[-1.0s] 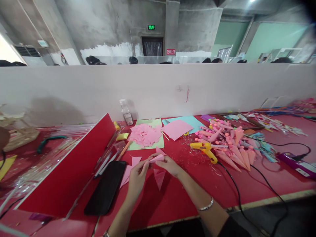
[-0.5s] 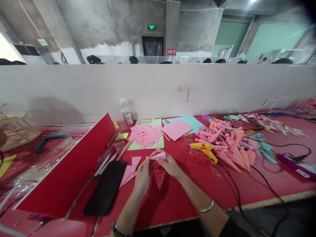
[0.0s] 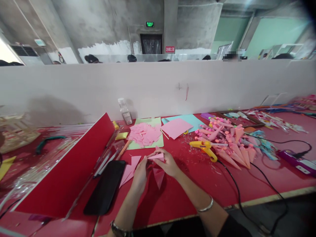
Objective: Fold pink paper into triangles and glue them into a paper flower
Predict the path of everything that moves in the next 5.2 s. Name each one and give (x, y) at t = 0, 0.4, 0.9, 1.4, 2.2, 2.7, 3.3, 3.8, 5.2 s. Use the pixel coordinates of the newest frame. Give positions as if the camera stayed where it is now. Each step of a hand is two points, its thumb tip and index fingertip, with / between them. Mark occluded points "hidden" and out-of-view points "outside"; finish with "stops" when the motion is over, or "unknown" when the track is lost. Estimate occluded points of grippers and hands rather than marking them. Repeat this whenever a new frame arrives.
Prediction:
thin wooden stick: (164, 133) (164, 133) (164, 133) (164, 133) (164, 133) (164, 133) (164, 137) (165, 139) (163, 135)
narrow folded pink paper piece: (152, 157) (153, 156) (152, 158) (133, 156) stops
left hand: (148, 156)/(153, 155) (148, 155)/(153, 154) (147, 156)/(151, 156) (130, 162)/(127, 155) (153, 179)/(154, 185) (129, 177)/(123, 167) (120, 175)/(109, 164) (96, 200)/(92, 185) (106, 187)/(99, 175)
right hand: (155, 159)/(152, 155) (154, 159)/(150, 156) (154, 159)/(150, 157) (159, 154)/(155, 157) (170, 151)/(160, 150) (170, 137)/(169, 136) (167, 140)/(168, 138) (170, 146)/(170, 144) (174, 151)/(173, 149)

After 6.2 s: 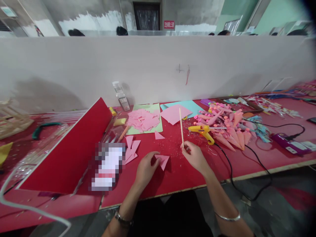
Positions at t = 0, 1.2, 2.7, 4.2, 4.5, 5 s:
thin wooden stick: (181, 128) (166, 135) (163, 153) (176, 156) (176, 156) (176, 150)
larger folded pink paper triangle: (162, 161) (159, 153) (150, 151) (156, 151) (157, 151) (156, 146)
left hand: (159, 159)/(159, 153) (163, 155)/(164, 156) (148, 151)/(153, 159) (157, 153)/(157, 157) (157, 153)/(158, 156) (156, 149)/(157, 152)
right hand: (183, 149)/(181, 150) (167, 153)/(165, 157) (178, 151)/(175, 151) (161, 156)/(164, 161) (162, 156)/(165, 160) (159, 151)/(162, 154)

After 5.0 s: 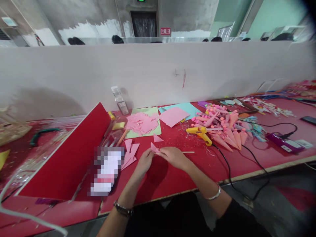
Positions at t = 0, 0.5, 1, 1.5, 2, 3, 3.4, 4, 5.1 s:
thin wooden stick: (174, 152) (169, 142) (170, 144) (170, 144) (170, 144) (172, 146) (174, 151) (172, 153) (171, 150)
larger folded pink paper triangle: (155, 149) (154, 138) (155, 139) (155, 139) (156, 140) (155, 144) (156, 150) (155, 150) (153, 150)
left hand: (155, 152)/(156, 155) (154, 140)/(154, 136) (154, 144)/(154, 145) (154, 144)/(154, 146) (155, 144)/(154, 147) (156, 145)/(153, 150) (158, 152)/(156, 156) stops
right hand: (158, 153)/(161, 157) (158, 141)/(160, 146) (159, 145)/(163, 149) (157, 144)/(163, 149) (157, 145)/(163, 149) (157, 147)/(162, 151) (159, 154)/(162, 156) (159, 155)/(161, 156) (158, 154)/(160, 156)

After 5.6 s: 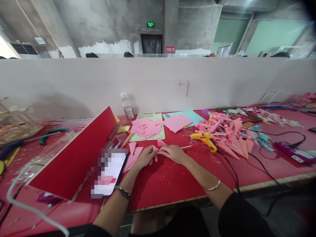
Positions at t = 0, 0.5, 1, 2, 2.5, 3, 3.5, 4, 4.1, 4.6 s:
thin wooden stick: (174, 149) (175, 150) (177, 156) (178, 156) (180, 156) (179, 158) (181, 146) (179, 153) (179, 153) (179, 150)
larger folded pink paper triangle: (156, 149) (155, 150) (160, 155) (160, 157) (162, 159) (160, 163) (162, 147) (163, 151) (163, 151) (162, 147)
left hand: (159, 149)/(157, 154) (158, 149)/(157, 154) (163, 157)/(162, 162) (162, 157)/(158, 164) (164, 160)/(159, 160) (119, 158)/(121, 152) (162, 141)/(165, 151) (164, 148)/(161, 156) (165, 150)/(163, 156) (161, 145)/(160, 154)
right hand: (160, 153)/(160, 154) (160, 154)/(161, 156) (165, 158)/(167, 165) (163, 157)/(165, 162) (164, 159)/(167, 165) (163, 160)/(166, 166) (165, 147)/(164, 147) (164, 151)/(165, 158) (165, 151)/(167, 159) (164, 149)/(163, 149)

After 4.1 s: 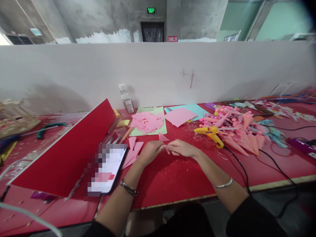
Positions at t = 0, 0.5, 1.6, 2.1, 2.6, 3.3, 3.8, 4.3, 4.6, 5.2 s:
thin wooden stick: (182, 149) (182, 145) (183, 150) (182, 148) (185, 145) (181, 143) (179, 141) (175, 139) (175, 140) (174, 142)
larger folded pink paper triangle: (165, 147) (163, 142) (166, 148) (161, 144) (156, 145) stops
small pink paper triangle: (162, 138) (162, 138) (162, 138) (162, 138) (162, 138) (163, 137) (157, 137) (155, 136) (154, 137) (158, 137)
left hand: (166, 146)/(164, 152) (163, 141)/(161, 150) (167, 146)/(163, 153) (162, 144)/(164, 144) (154, 137)/(151, 143) (150, 135)/(152, 133) (154, 135)/(153, 142) (151, 135)/(155, 140) (157, 137)/(157, 141) (157, 138)/(156, 143)
right hand: (167, 147)/(169, 155) (165, 145)/(164, 145) (169, 149)/(172, 157) (166, 149)/(164, 148) (170, 141)/(170, 141) (167, 136)/(166, 136) (164, 135)/(161, 134) (161, 140)/(160, 137) (159, 142)/(159, 139) (160, 142)/(162, 143)

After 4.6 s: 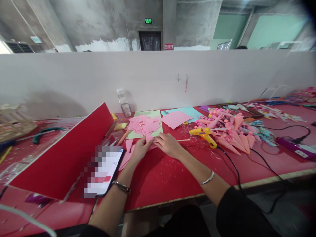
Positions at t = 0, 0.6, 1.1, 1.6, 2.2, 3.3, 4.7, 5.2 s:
right hand: (155, 143)/(155, 140) (156, 143)/(158, 144) (156, 142)/(159, 145) (156, 143)/(157, 145) (156, 143)/(156, 142) (156, 143)/(158, 145) (157, 145)/(160, 151) (158, 142)/(156, 140)

